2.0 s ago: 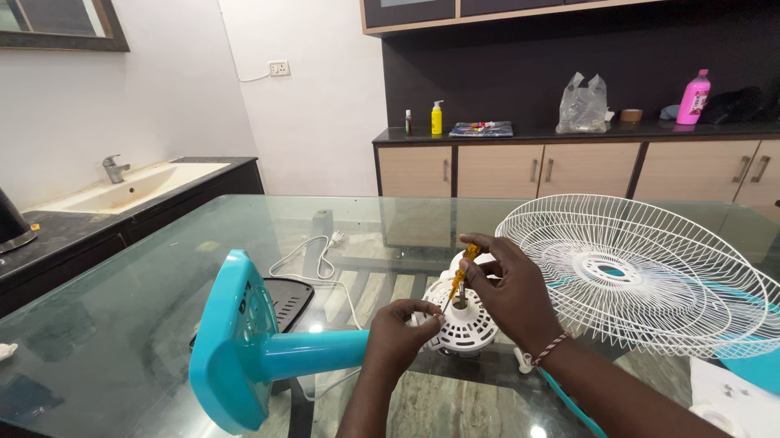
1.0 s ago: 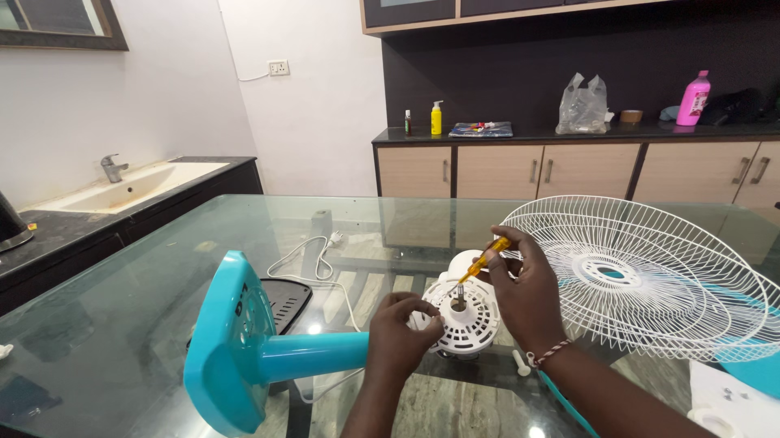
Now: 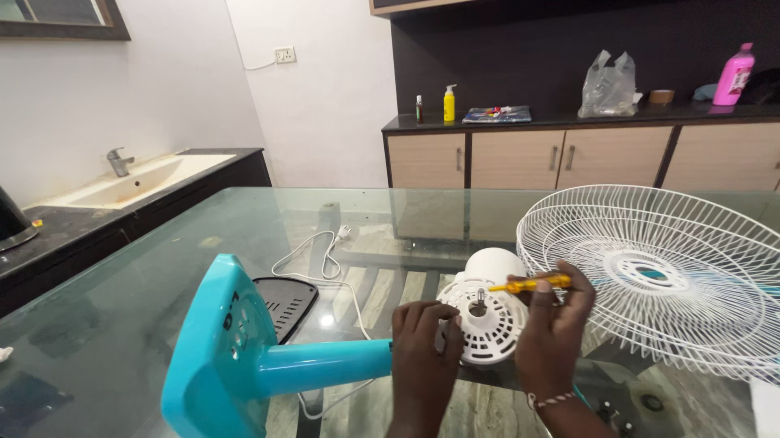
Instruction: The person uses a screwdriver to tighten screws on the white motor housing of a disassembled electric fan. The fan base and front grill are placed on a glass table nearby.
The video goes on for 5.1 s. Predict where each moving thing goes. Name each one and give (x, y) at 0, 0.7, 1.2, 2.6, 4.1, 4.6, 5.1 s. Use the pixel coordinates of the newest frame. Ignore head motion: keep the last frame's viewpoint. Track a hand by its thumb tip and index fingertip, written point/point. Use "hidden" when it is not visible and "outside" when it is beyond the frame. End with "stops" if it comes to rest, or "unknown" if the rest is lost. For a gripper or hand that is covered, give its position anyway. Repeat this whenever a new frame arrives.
yellow-handled screwdriver: (526, 285) (521, 292) (525, 291) (522, 288) (557, 333) (524, 362) (518, 361)
teal fan body with white motor housing: (347, 363) (343, 355) (344, 357) (342, 362) (354, 348) (341, 355) (339, 361)
left hand: (455, 323)/(451, 315) (465, 333)/(465, 327) (477, 340)/(479, 331) (484, 345)/(479, 329) (471, 357)/(460, 327) (446, 376)/(426, 308) (399, 340)/(394, 318)
right hand: (544, 284)/(558, 264) (543, 293)/(562, 274) (545, 291)/(562, 272) (536, 287)/(553, 258) (538, 346)/(547, 327) (524, 375)/(526, 369) (522, 383)/(529, 377)

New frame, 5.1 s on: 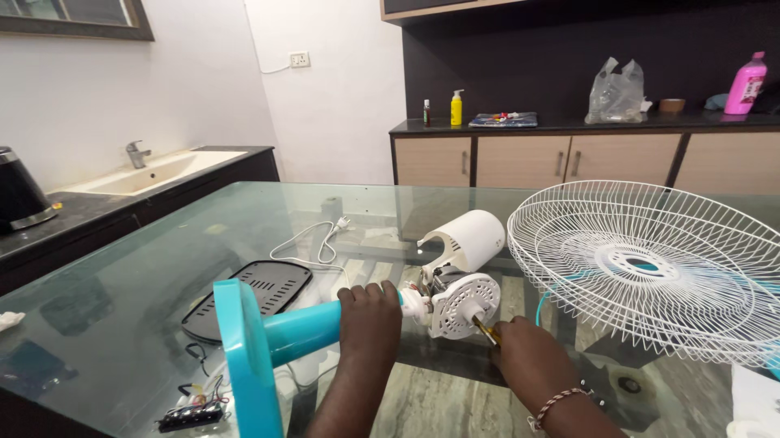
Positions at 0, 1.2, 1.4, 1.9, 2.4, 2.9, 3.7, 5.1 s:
yellow-handled screwdriver: (494, 332) (513, 303) (512, 307) (505, 320) (500, 316) (477, 314) (498, 315) (517, 265)
left hand: (384, 308)/(380, 288) (388, 327)/(375, 307) (389, 327)/(377, 313) (389, 326)/(375, 313) (390, 327)/(378, 317) (390, 334)/(378, 322) (395, 328)/(385, 280) (461, 316)/(436, 262)
right hand: (496, 352)/(504, 347) (497, 301)/(493, 302) (491, 303)/(490, 302) (488, 317)/(484, 304) (474, 318)/(476, 299) (451, 322)/(455, 298) (470, 321)/(470, 287) (481, 267)/(491, 280)

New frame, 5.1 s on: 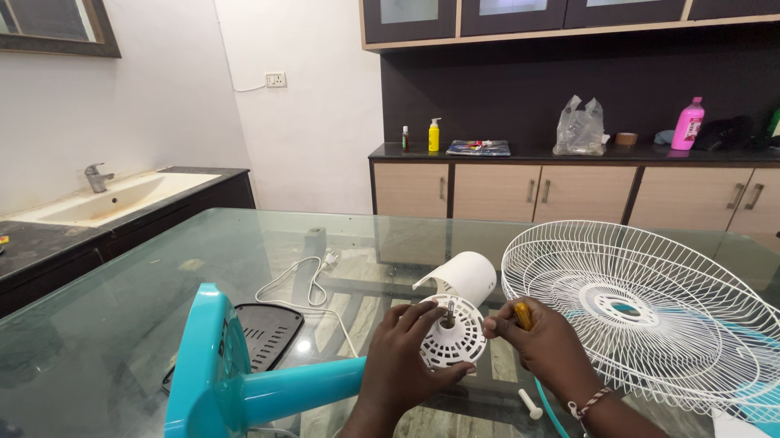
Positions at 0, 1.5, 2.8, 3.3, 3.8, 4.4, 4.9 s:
yellow-handled screwdriver: (523, 315) (490, 297) (460, 279) (454, 280) (456, 281) (457, 282) (449, 289)
teal fan body with white motor housing: (331, 384) (328, 381) (334, 364) (335, 363) (335, 363) (345, 361) (346, 360)
left hand: (471, 372)/(443, 314) (465, 370)/(425, 302) (426, 337)/(427, 309) stops
right hand: (487, 319)/(496, 329) (471, 306)/(474, 305) (441, 287)/(451, 292) (436, 286)/(442, 288) (441, 290)/(449, 290) (439, 291)/(450, 288) (442, 302)/(443, 298)

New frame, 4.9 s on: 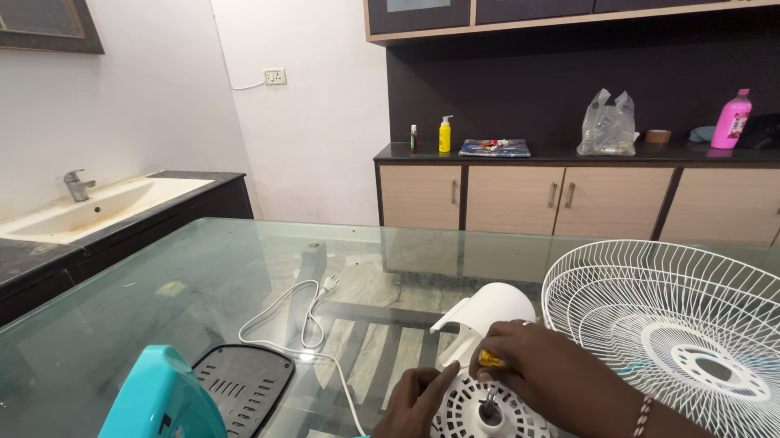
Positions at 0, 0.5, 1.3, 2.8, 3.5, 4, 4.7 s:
yellow-handled screwdriver: (491, 359) (486, 363) (495, 342) (563, 434) (575, 433) (553, 377) (546, 379)
teal fan body with white motor housing: (353, 437) outside outside outside outside stops
left hand: (454, 408)/(452, 367) outside/(452, 370) (427, 417)/(432, 377) outside/(445, 383) outside/(447, 391) outside/(445, 390) outside/(445, 390)
right hand: (483, 379)/(482, 369) (481, 387)/(481, 365) (475, 362)/(483, 349) outside outside (532, 370)/(541, 374) (517, 374)/(542, 377)

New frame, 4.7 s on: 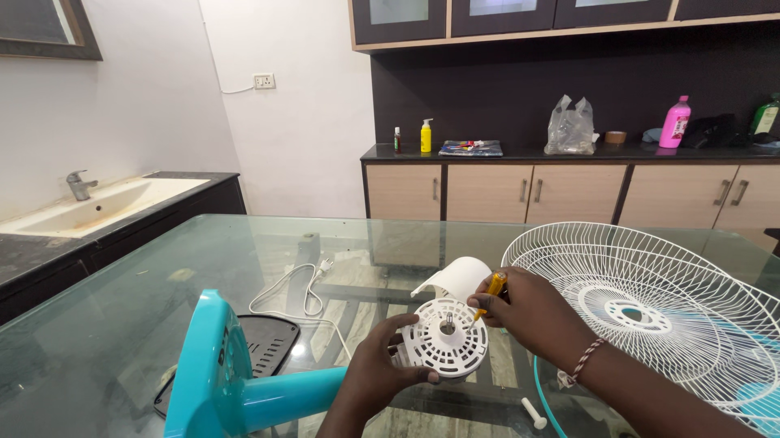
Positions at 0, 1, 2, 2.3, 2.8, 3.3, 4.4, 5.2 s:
right hand: (467, 295)/(486, 301) (456, 301)/(468, 291) (470, 323)/(472, 313) (472, 334)/(478, 330) (471, 338)/(475, 322) (466, 339)/(479, 333) (473, 337)/(473, 331) (467, 333)/(476, 328)

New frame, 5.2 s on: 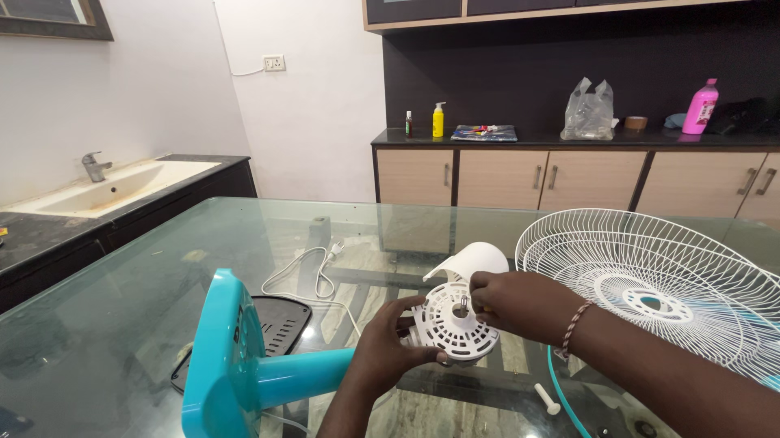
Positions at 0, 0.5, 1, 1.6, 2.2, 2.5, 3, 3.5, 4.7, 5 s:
yellow-handled screwdriver: hidden (489, 305) (486, 305) (484, 302) (487, 300) (488, 301) (533, 322) (549, 347) (517, 323) (518, 321)
left hand: (446, 362)/(424, 303) (446, 362)/(424, 301) (446, 363)/(423, 303) (447, 361)/(423, 301) (446, 363)/(423, 302) (446, 362)/(424, 301) (440, 357)/(420, 299) (442, 359)/(426, 301) (462, 362)/(428, 299) (480, 365)/(430, 297)
right hand: (478, 318)/(487, 313) (479, 321)/(479, 306) (482, 320)/(471, 294) (481, 323)/(468, 292) (480, 320)/(471, 286) (483, 327)/(470, 287) (521, 341)/(523, 329) (527, 317)/(517, 327) (484, 297)/(482, 299) (485, 295)/(484, 296)

